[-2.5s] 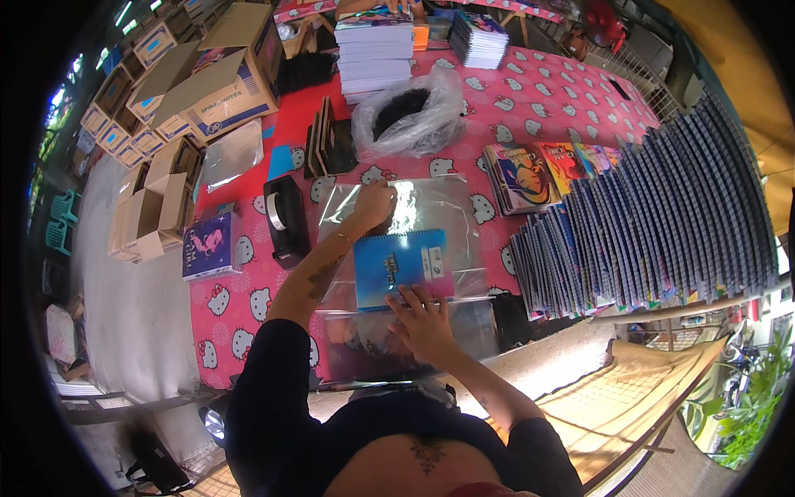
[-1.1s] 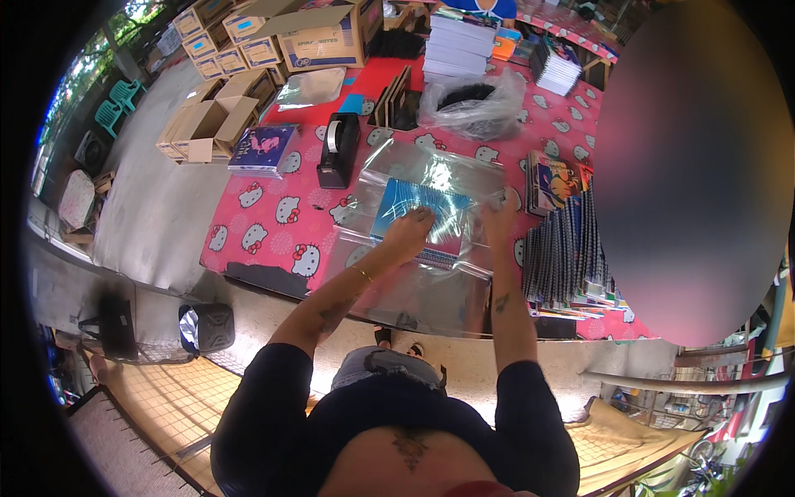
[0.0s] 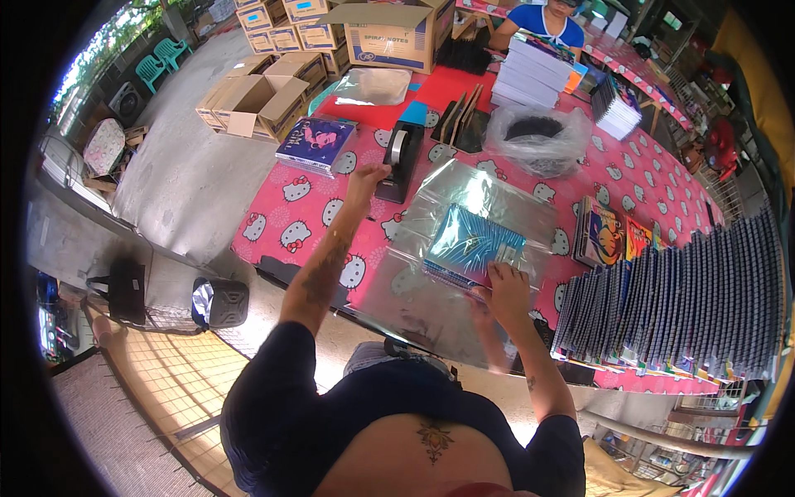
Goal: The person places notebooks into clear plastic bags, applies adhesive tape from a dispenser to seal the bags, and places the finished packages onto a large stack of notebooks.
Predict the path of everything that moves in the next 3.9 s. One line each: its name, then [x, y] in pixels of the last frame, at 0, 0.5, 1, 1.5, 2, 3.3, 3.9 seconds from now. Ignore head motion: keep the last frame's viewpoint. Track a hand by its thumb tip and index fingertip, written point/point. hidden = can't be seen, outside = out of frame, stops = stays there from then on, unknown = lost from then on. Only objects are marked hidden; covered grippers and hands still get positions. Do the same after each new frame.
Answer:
bundle of spiral notebooks with blue and purple covers: [475, 247] [477, 249] [470, 249] [469, 250] [479, 229] [469, 241] [474, 241]
clear plastic wrapping sheet: [475, 242] [479, 245] [473, 246] [472, 247] [480, 223] [470, 234] [476, 235]
left hand: [384, 171]/[385, 176] [453, 235]/[444, 238] [469, 268]/[456, 252] [471, 295]/[488, 277] [449, 241]/[452, 200] [454, 184]/[462, 172] [497, 215]/[503, 211]
right hand: [474, 289]/[491, 263] [471, 288]/[486, 264] [475, 274]/[488, 255] [502, 224]/[504, 225] [498, 250]/[522, 214] [450, 218]/[459, 183] [492, 263]/[491, 229]

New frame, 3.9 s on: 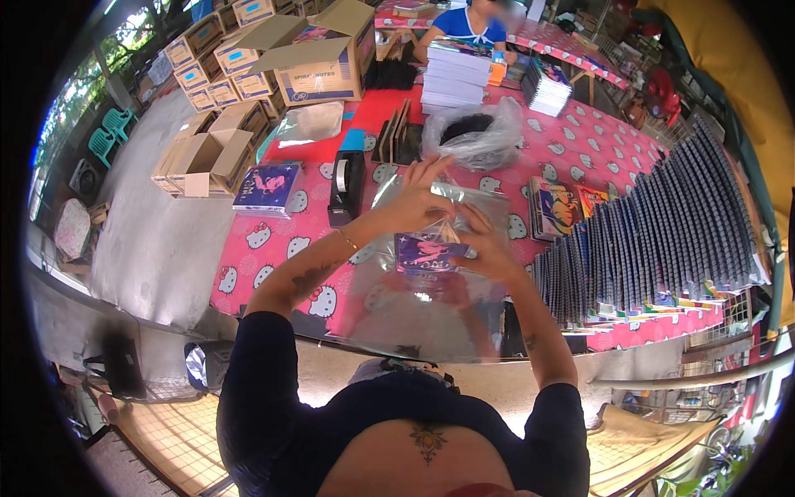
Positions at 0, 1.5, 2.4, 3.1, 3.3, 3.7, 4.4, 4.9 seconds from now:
bundle of spiral notebooks with blue and purple covers: [431, 245] [434, 241] [434, 242] [440, 241] [433, 237] [448, 230] [429, 260] [418, 261]
clear plastic wrapping sheet: [431, 239] [433, 230] [432, 235] [442, 232] [433, 230] [448, 226] [429, 255] [417, 258]
left hand: [446, 216]/[451, 210] [423, 220]/[417, 199] [328, 212]/[321, 215] [437, 219]/[443, 203] [438, 237]/[439, 204] [424, 252]/[409, 210] [331, 199]/[327, 198] [335, 213]/[334, 214]
right hand: [453, 261]/[443, 230] [450, 218]/[450, 204] [451, 212]/[452, 204] [459, 215]/[467, 203] [449, 230]/[458, 210] [472, 257]/[440, 237] [420, 256]/[424, 229] [395, 251]/[402, 223]

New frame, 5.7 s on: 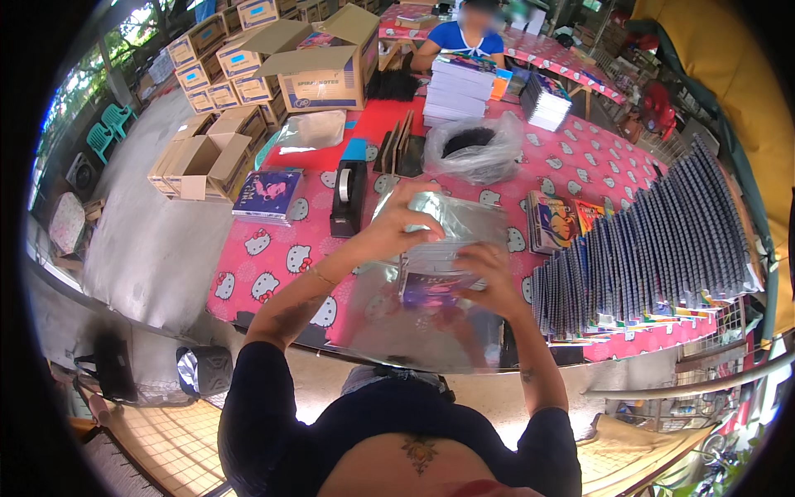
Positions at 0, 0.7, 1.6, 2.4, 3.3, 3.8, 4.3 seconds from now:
left hand: [435, 240]/[438, 237] [450, 236]/[448, 224] [415, 212]/[424, 196] [426, 253]/[429, 226] [331, 210]/[325, 212] [437, 231]/[430, 227] [392, 281]/[394, 249]
right hand: [464, 290]/[464, 261] [456, 228]/[456, 215] [447, 239]/[441, 221] [453, 251]/[452, 233] [452, 241]/[457, 232] [453, 245]/[457, 236] [456, 271]/[469, 235]

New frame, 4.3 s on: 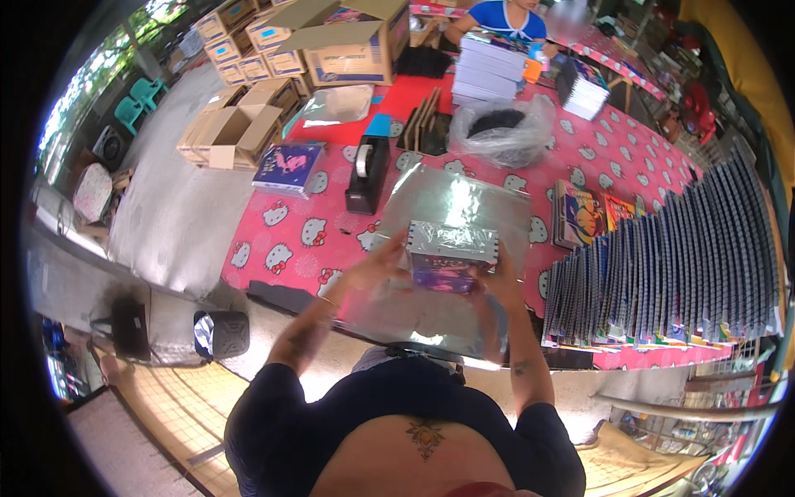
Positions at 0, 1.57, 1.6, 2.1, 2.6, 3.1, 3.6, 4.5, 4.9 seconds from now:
bundle of spiral notebooks with blue and purple covers: [450, 256] [284, 150] stops
clear plastic wrapping sheet: [450, 251] [284, 152] [290, 152] stops
bundle of spiral notebooks with blue and purple covers: [760, 234] [760, 234] [760, 234] [760, 260] [753, 244] [451, 227] [306, 244] [308, 245] [413, 259]
left hand: [405, 261]/[412, 229] [268, 154]/[276, 171] [271, 155]/[277, 170] [681, 216]/[725, 152] [717, 222]/[763, 181] [393, 259]/[380, 203] [294, 264]/[290, 242] [304, 263]/[289, 225] [392, 249]/[388, 245]
right hand: [472, 259]/[491, 222] [506, 343]/[508, 331] [513, 344]/[515, 331] [743, 337]/[759, 317] unknown

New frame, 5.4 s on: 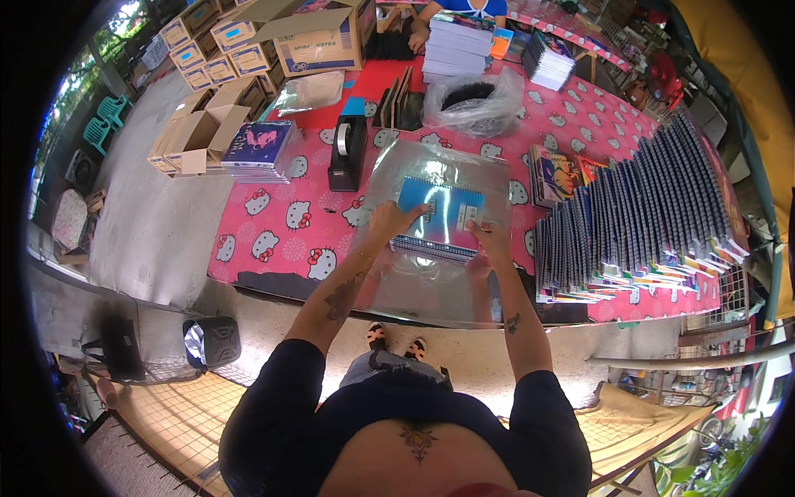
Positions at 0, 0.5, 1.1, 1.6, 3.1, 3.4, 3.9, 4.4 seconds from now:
clear plastic wrapping sheet: [432, 231] [427, 232] [429, 226] [435, 207] [437, 205] [441, 210] [425, 213] [431, 206]
left hand: [424, 209]/[393, 219] [371, 280]/[364, 273] [366, 271]/[366, 268] [386, 177]/[378, 180] [446, 163]/[449, 157] [437, 196]/[441, 191] [432, 224]/[436, 214] [435, 239]/[438, 218]
right hand: [465, 224]/[472, 228] [456, 304]/[454, 300] [468, 287]/[465, 278] [422, 260]/[428, 236] [411, 259]/[422, 227] [403, 256]/[415, 224] [408, 256]/[417, 226] [438, 254]/[443, 225]

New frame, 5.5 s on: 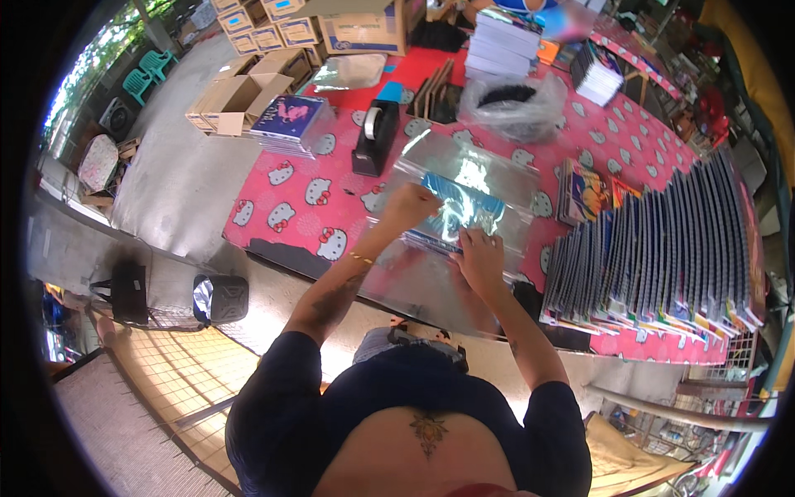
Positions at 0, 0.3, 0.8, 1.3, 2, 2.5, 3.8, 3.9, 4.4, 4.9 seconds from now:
bundle of spiral notebooks with blue and purple covers: [457, 215] [452, 215] [460, 211] [440, 213] [423, 208] [445, 216] [441, 224] [443, 221] [453, 212] [446, 213]
clear plastic wrapping sheet: [460, 210] [454, 211] [462, 209] [442, 204] [423, 198] [444, 207] [443, 212] [446, 207] [455, 204] [448, 204]
left hand: [431, 201]/[425, 205] [452, 227]/[433, 223] [451, 241]/[454, 227] [356, 148]/[352, 144] [385, 162]/[395, 153] [446, 163]/[452, 159] [429, 210]/[438, 185] [437, 197]/[443, 172] [381, 126]/[379, 127] [355, 158]/[358, 158]
right hand: [451, 257]/[460, 231] [448, 254]/[459, 227] [493, 169]/[487, 177] [467, 214]/[472, 192] [406, 188]/[415, 153] [477, 234]/[484, 192] [463, 211]/[467, 199] [465, 204]/[470, 188] [455, 184]/[458, 173] [470, 185]/[473, 176]

